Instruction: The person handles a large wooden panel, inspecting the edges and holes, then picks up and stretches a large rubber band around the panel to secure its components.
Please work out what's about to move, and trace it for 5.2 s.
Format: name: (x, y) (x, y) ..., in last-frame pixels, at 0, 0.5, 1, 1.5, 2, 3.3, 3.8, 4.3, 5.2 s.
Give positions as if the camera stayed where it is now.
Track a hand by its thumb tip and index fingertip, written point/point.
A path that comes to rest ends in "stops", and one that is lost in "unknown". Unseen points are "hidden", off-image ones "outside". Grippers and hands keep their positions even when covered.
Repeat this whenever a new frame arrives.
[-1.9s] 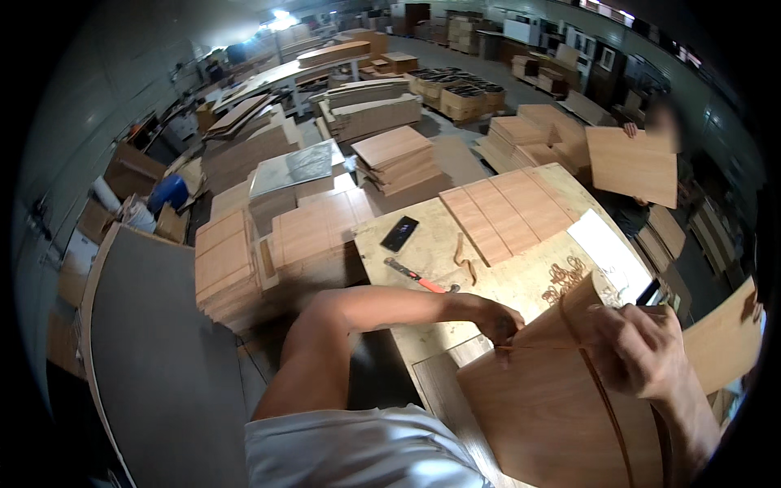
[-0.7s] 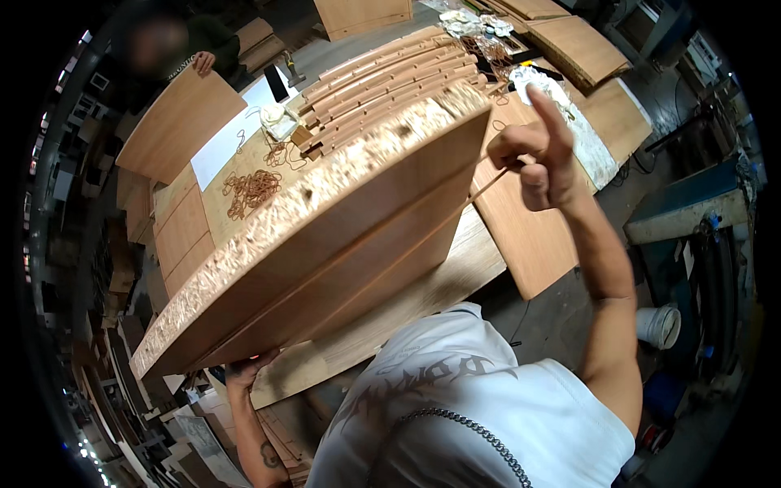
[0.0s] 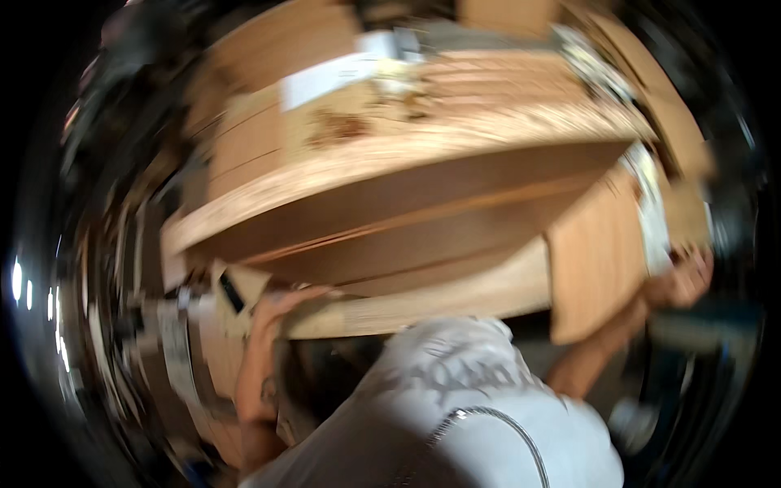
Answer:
large wooden panel: (403, 213) (379, 268) (364, 280) (370, 294) (359, 308) (355, 295) (353, 303) (358, 306) (390, 237)
large brown rubber band: (409, 271) (421, 271) (403, 287) (408, 287) (401, 303) (399, 293) (400, 297) (407, 301) (423, 269)
left hand: (306, 289)/(321, 279) (362, 289)/(357, 264) (352, 288)/(350, 274) (322, 277)/(361, 276) (314, 295)/(358, 268) (292, 276)/(340, 244) (276, 276)/(321, 230) (272, 285)/(311, 234) (311, 245)/(319, 230)
right hand: (696, 255)/(701, 249) (347, 217)/(297, 144) (262, 299)/(263, 207) (257, 346)/(256, 247) (286, 362)/(259, 281) (252, 299)/(256, 199) (255, 315)/(236, 219) (269, 325)/(255, 227) (316, 193)/(318, 120)

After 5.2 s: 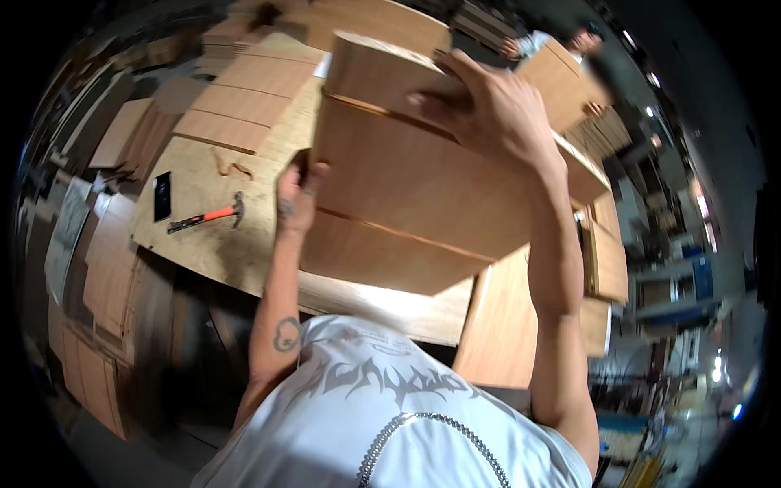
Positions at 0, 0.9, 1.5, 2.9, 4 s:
large wooden panel: (415, 183) (595, 163) (432, 172) (280, 292) (290, 264)
large brown rubber band: (403, 234) (432, 254) (449, 266) hidden hidden
left hand: (323, 162)/(323, 160) (299, 241)/(324, 244) (210, 125)/(253, 104) (93, 68)/(132, 68) (118, 44)/(147, 58)
right hand: (422, 108)/(448, 72) (723, 225)/(731, 189) (484, 310)/(465, 290) (437, 257)/(440, 258) (542, 270)/(545, 270)

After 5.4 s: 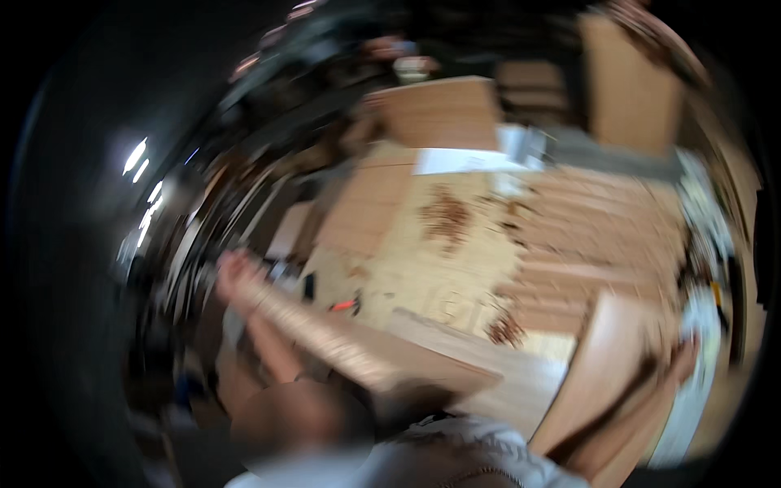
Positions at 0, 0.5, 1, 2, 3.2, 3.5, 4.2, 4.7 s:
large wooden panel: (366, 354) (379, 330) (377, 337) (378, 389) (360, 398) (346, 384) (389, 407) (385, 367)
large brown rubber band: hidden (632, 334) (628, 342) (584, 363) (577, 354) (606, 351) (567, 326) (523, 311)
left hand: (234, 262)/(244, 257) (232, 259)/(252, 258) (229, 264)/(250, 262) (231, 270)/(232, 264) (209, 263)/(225, 258) (209, 259)/(227, 253) (212, 290)/(230, 282) (223, 284)/(241, 271)
right hand: (688, 335)/(692, 324) (654, 307)/(658, 297) (654, 316)/(659, 310) (561, 346)/(556, 349) (598, 330)/(603, 323) (618, 335)/(619, 320) (578, 303)/(581, 284) (536, 283)/(536, 256)

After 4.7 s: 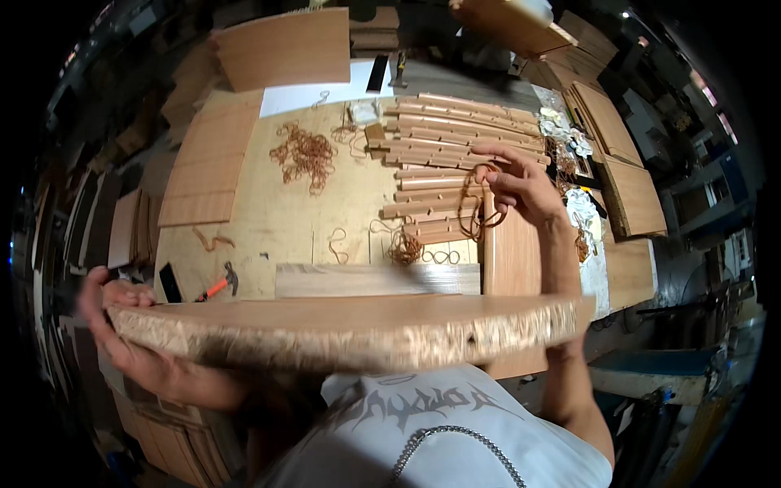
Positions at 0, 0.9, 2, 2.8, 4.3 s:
large wooden panel: (354, 323) (280, 265) (235, 331) (258, 327) (308, 301)
large brown rubber band: hidden hidden (232, 381) (262, 376) hidden
large brown rubber band: (480, 203) (87, 243) (125, 287) (148, 285) (392, 262)
left hand: (79, 315)/(95, 279) (151, 245)/(126, 231) (83, 309)/(135, 261) (103, 280)/(134, 245) (93, 261)/(100, 249)
right hand: (486, 174)/(472, 151) (95, 234)/(82, 213) (130, 274)/(116, 267) (159, 284)/(134, 294) (573, 213)/(560, 165)

